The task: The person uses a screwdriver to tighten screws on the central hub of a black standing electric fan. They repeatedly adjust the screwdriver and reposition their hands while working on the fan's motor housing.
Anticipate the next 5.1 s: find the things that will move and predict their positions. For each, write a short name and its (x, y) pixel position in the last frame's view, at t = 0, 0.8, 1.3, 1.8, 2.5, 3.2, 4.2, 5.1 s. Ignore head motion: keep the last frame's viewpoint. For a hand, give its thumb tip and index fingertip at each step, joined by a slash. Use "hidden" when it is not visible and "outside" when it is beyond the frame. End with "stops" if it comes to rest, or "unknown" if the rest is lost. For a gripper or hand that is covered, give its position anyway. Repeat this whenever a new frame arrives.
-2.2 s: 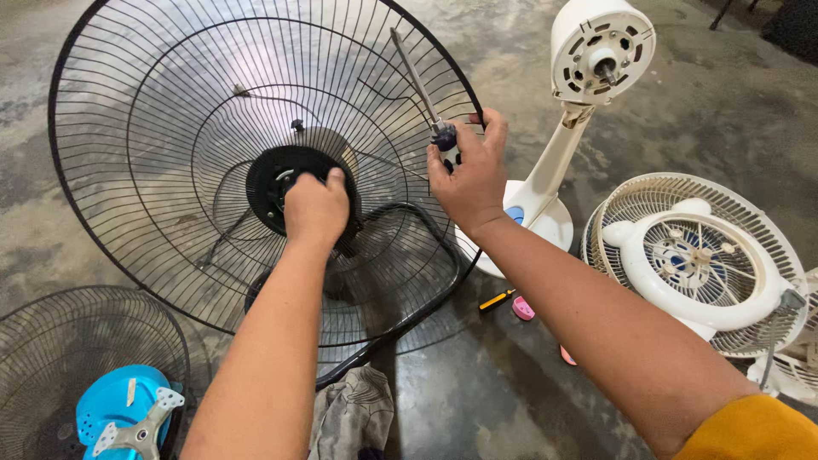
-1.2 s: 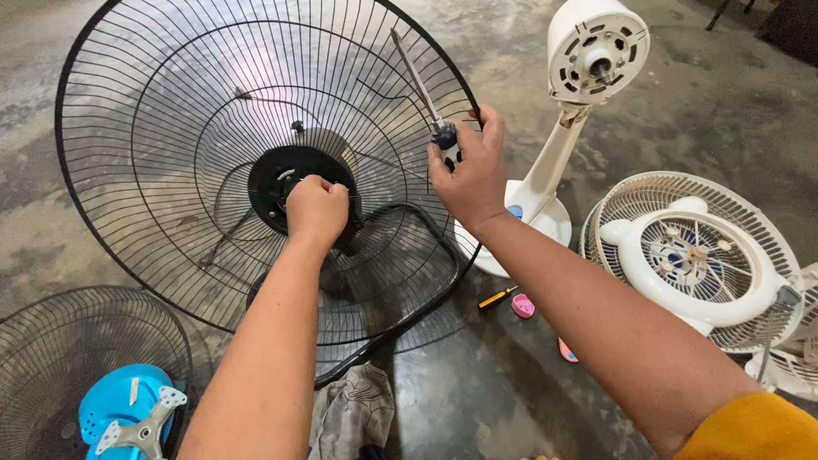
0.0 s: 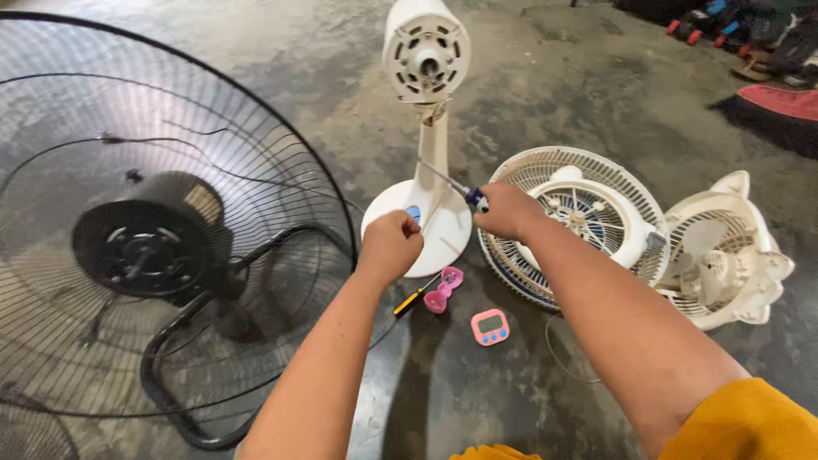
screwdriver with blue and white handle: (460, 188) (467, 211) (460, 194) (398, 144) (178, 204) (72, 283) (57, 336) (53, 339)
left hand: (416, 234)/(414, 230) (429, 261)/(424, 251) (439, 248)/(435, 217) (382, 205)/(359, 159) (199, 287)/(213, 262) (65, 342)/(47, 313) (35, 380)/(44, 338) (33, 381)/(36, 340)
right hand: (477, 217)/(483, 205) (488, 236)/(488, 224) (480, 225)/(482, 211) (400, 178)/(408, 167) (177, 236)/(217, 232) (168, 279)/(177, 245) (178, 285)/(156, 249) (185, 284)/(162, 249)

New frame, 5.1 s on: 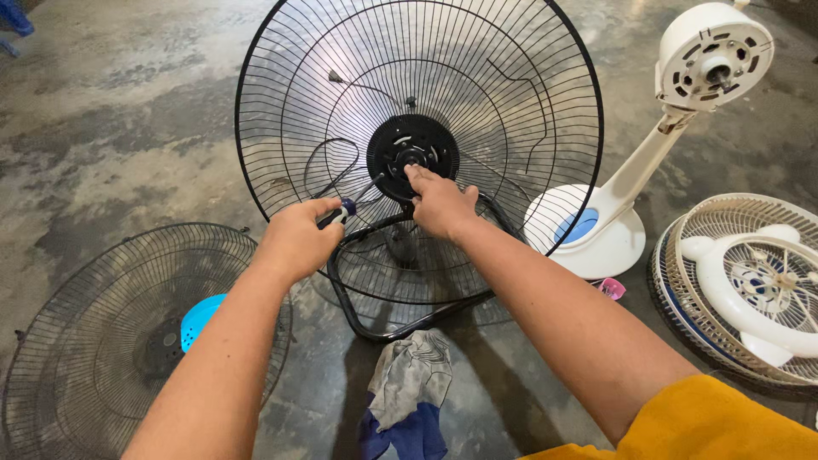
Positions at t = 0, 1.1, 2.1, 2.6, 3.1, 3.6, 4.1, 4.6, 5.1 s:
screwdriver with blue and white handle: (350, 204) (363, 197) stops
left hand: (337, 227)/(336, 201) (359, 223)/(340, 210) (353, 215)/(326, 205) (357, 227)/(324, 203) (355, 209)/(325, 204) (353, 206)/(321, 198) (352, 222)/(327, 198) (346, 222)/(327, 192) (342, 204)/(321, 206)
right hand: (419, 201)/(408, 169) (420, 207)/(405, 170) (426, 210)/(408, 168) (430, 215)/(406, 168) (430, 218)/(406, 168) (426, 219)/(405, 168) (428, 230)/(408, 167) stops

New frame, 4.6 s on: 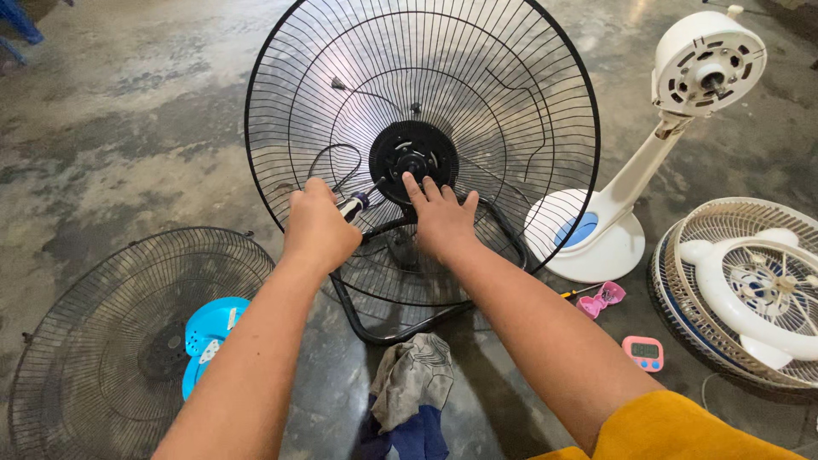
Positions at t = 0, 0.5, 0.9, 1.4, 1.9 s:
left hand: (346, 226)/(327, 197) (342, 209)/(321, 210) (358, 223)/(332, 197) (357, 220)/(328, 201) (349, 209)/(326, 208)

